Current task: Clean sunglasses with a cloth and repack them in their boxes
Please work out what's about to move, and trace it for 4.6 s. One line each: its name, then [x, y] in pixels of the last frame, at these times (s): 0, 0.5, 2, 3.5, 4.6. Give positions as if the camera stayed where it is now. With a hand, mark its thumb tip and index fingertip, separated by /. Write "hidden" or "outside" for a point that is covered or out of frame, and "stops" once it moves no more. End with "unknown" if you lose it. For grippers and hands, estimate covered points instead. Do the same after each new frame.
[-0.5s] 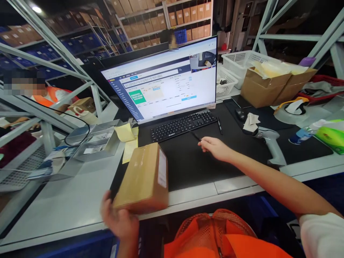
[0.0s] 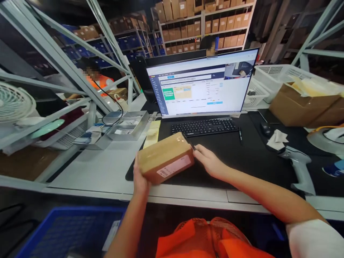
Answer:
small brown cardboard shipping box: [165, 158] [189, 155] [195, 162] [192, 167] [197, 161]
black utility knife: [193, 148] [227, 179] [214, 148] hidden hidden
left hand: [135, 163]/[139, 151] [188, 169]/[186, 156] [186, 181]/[189, 177] [190, 174]/[191, 172] [201, 136]/[200, 139]
right hand: [194, 149]/[193, 156] [235, 181]/[229, 176] [214, 151]/[213, 147] [277, 164]/[277, 161] [222, 164]/[227, 157]

